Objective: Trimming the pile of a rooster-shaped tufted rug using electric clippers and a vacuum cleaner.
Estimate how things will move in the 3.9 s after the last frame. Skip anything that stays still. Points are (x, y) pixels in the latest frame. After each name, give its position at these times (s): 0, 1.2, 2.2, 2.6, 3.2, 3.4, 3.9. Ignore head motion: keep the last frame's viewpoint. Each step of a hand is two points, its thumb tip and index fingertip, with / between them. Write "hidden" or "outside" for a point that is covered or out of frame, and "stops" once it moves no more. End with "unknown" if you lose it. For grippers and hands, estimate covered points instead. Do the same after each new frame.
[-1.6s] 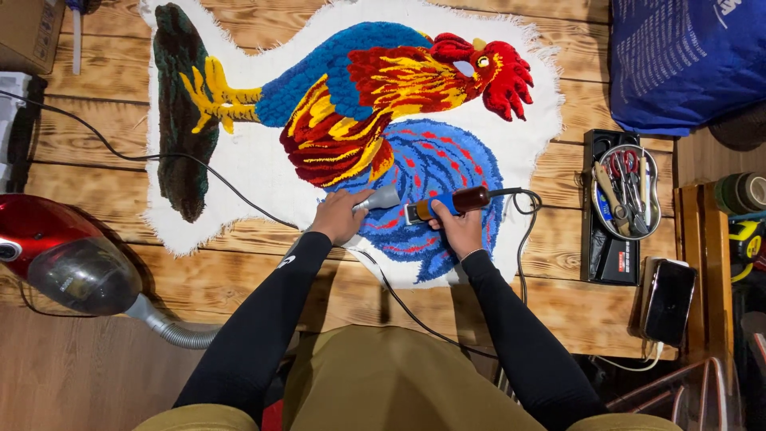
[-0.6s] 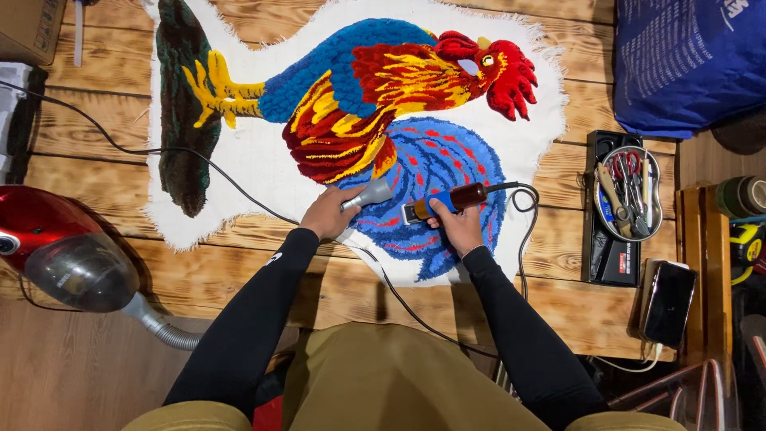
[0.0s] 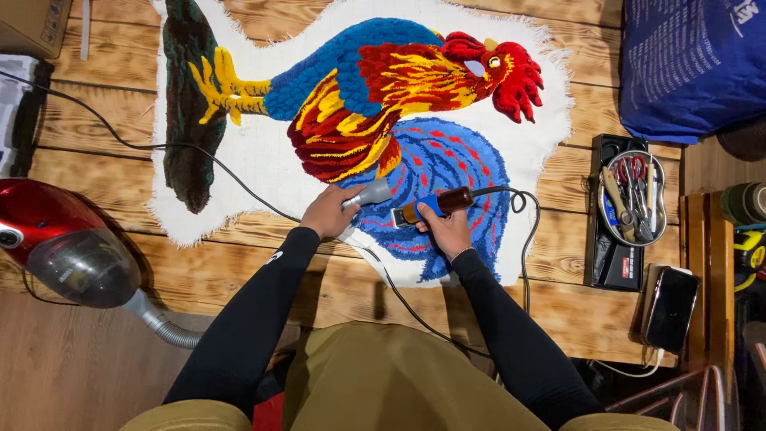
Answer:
grey vacuum hose with nozzle: (367, 195) (366, 211) (364, 209) (363, 206) stops
left hand: (357, 208)/(364, 185) (357, 222)/(363, 203) (356, 218)/(360, 204) (354, 217)/(358, 202) (353, 213)/(356, 199) stops
right hand: (422, 206)/(429, 202) (433, 218)/(448, 209) (426, 213)/(438, 208) (434, 204)/(445, 203) (423, 203)/(437, 194) (424, 203)/(435, 197) (409, 209)/(419, 206)

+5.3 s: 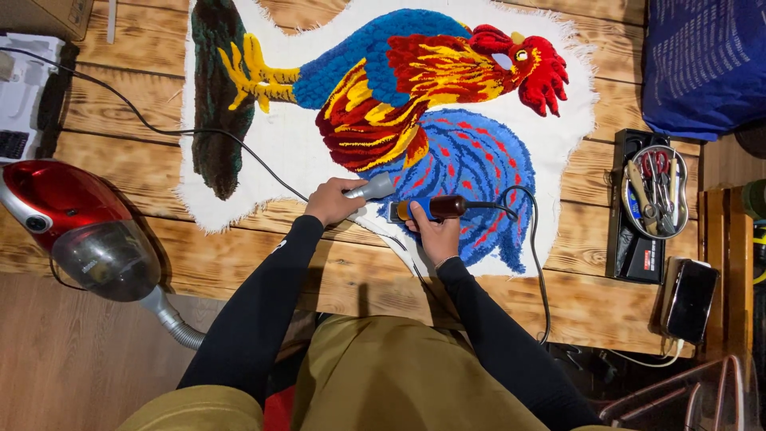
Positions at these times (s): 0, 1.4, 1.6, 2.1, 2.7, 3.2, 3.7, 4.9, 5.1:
blue, gold and maroon electric clippers: (425, 210) (439, 190) (436, 185) (426, 178) (423, 177) (461, 192) (431, 214) (477, 211) (502, 208)
red handheld vacuum cleaner: (81, 227) (81, 227) (81, 216) (72, 151) (53, 122) stops
grey vacuum hose with nozzle: (371, 189) (409, 187) (409, 187) (409, 187) (396, 184) (381, 197) (343, 172) (373, 214) (379, 215)
left hand: (363, 203)/(365, 186) (172, 180)/(88, 190) (139, 232)/(47, 264) (121, 180)/(45, 179) (362, 216)/(358, 178) (352, 221)/(354, 196) (322, 201)/(311, 184) (337, 232)/(348, 213) (337, 237)/(346, 223)
right hand: (414, 204)/(421, 207) (442, 170)/(429, 182) (441, 165)/(427, 175) (432, 156)/(420, 167) (432, 154)/(417, 167) (470, 171)/(461, 180) (434, 191)/(419, 211) (488, 190)/(466, 205) (518, 185)/(504, 191)

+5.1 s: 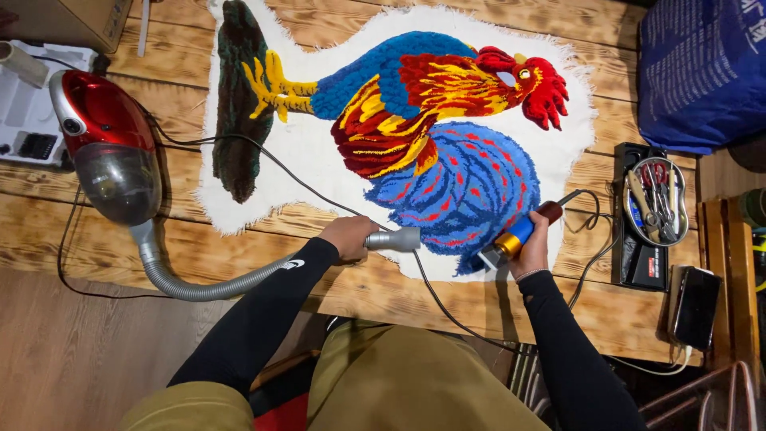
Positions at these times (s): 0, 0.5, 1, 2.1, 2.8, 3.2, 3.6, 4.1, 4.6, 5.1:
blue, gold and maroon electric clippers: (519, 232) (547, 217) (523, 218) (513, 225) (484, 230) (497, 229) (481, 230) (469, 235) (475, 243) (463, 247)
left hand: (361, 257)/(369, 245) (387, 258)/(392, 242) (393, 243)/(398, 224) (396, 244)/(404, 229) (392, 241)/(401, 226) (388, 239)/(398, 224) (386, 239)/(395, 224) (383, 238)/(391, 223) stops
right hand: (535, 211)/(521, 216) (570, 202)/(546, 214) (512, 216)/(520, 216) (501, 222)/(510, 224) (475, 225)/(483, 222) (484, 224)/(493, 227) (470, 227)/(479, 228) (460, 232)/(469, 229) (463, 240)/(467, 240) (448, 242)/(462, 241)

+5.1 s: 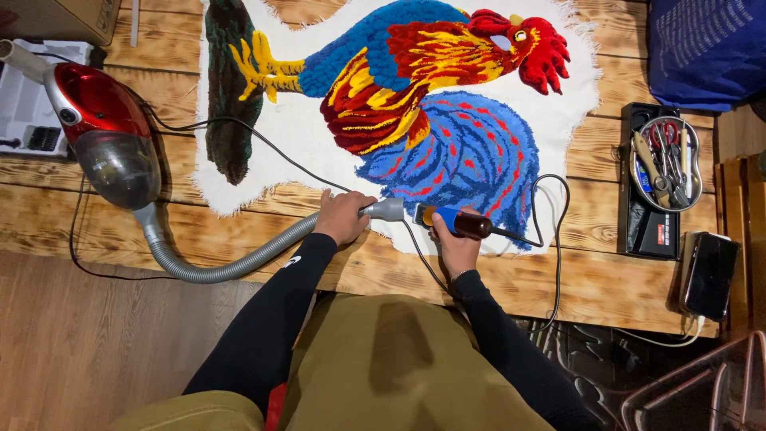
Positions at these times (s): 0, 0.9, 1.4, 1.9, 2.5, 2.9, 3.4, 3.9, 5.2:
blue, gold and maroon electric clippers: (451, 220) (496, 199) (487, 195) (493, 194) (496, 193) (498, 196) (485, 194) stops
grey vacuum hose with nozzle: (383, 210) (399, 201) (412, 197) (411, 195) (410, 200) (410, 198) (413, 199) (410, 199) (405, 206)
left hand: (366, 218)/(375, 203) (384, 211)/(389, 194) (398, 207)/(405, 187) (396, 203)/(401, 184) (396, 209)/(402, 192) (395, 207)/(400, 190) (397, 210)/(403, 192) (394, 209)/(401, 192) (391, 216)/(397, 197)
right hand: (435, 216)/(450, 215) (485, 195)/(490, 196) (475, 191)/(482, 193) (480, 189)/(487, 192) (483, 188)/(489, 191) (487, 189)/(494, 192) (476, 189)/(483, 191) stops

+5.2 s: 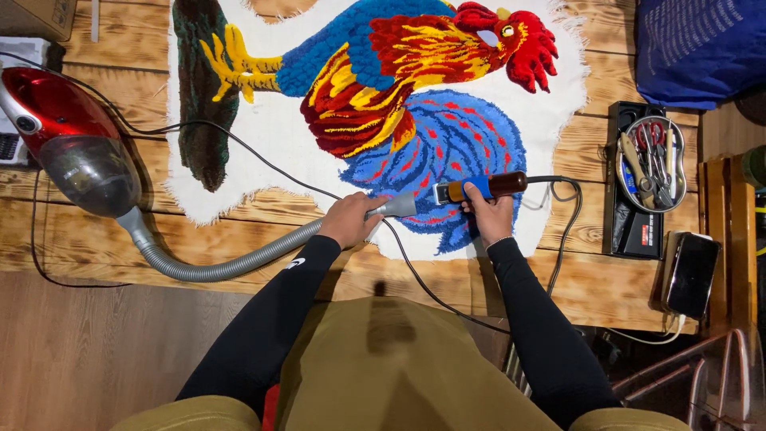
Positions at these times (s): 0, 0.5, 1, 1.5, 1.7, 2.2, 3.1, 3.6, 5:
blue, gold and maroon electric clippers: (479, 188) (476, 191) (480, 214) (476, 217) (478, 215) (478, 215) (472, 206) (467, 206) (487, 202)
right hand: (468, 185)/(475, 186) (465, 188)/(471, 189) (466, 206)/(486, 204) (463, 209)/(483, 207) (468, 207)/(483, 206) (466, 207)/(483, 207) (485, 194)/(470, 201) (486, 187)/(465, 195) (479, 197)/(496, 191)

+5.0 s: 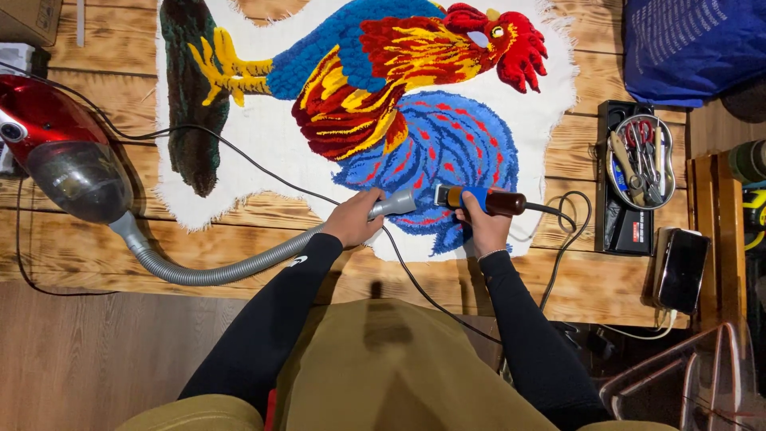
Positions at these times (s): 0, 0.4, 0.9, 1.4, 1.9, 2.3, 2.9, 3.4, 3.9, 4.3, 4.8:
blue, gold and maroon electric clippers: (478, 199) (475, 208) (478, 200) (476, 186) (414, 164) (444, 166) (450, 154) (453, 148) (450, 145) (449, 153) (449, 170)
grey vacuum hose with nozzle: (394, 205) (396, 205) (395, 208) (393, 203) (359, 221) stops
left hand: (381, 219)/(382, 200) (383, 220)/(384, 201) (383, 220)/(380, 195) (407, 207)/(396, 194) (432, 160)/(436, 155) (468, 176)/(465, 169) (469, 149)/(466, 150) (467, 137)/(467, 142) (471, 142)/(467, 145) (469, 140)/(465, 139) (466, 150)/(462, 150)
right hand: (470, 194)/(486, 188) (493, 198)/(481, 200) (514, 192)/(482, 197) (509, 178)/(486, 180) (444, 217)/(430, 220) (434, 209)/(434, 215) (431, 196)/(440, 205) (439, 191)/(441, 192) (437, 185)/(441, 195) (436, 201)/(442, 204) (437, 220)/(455, 213)

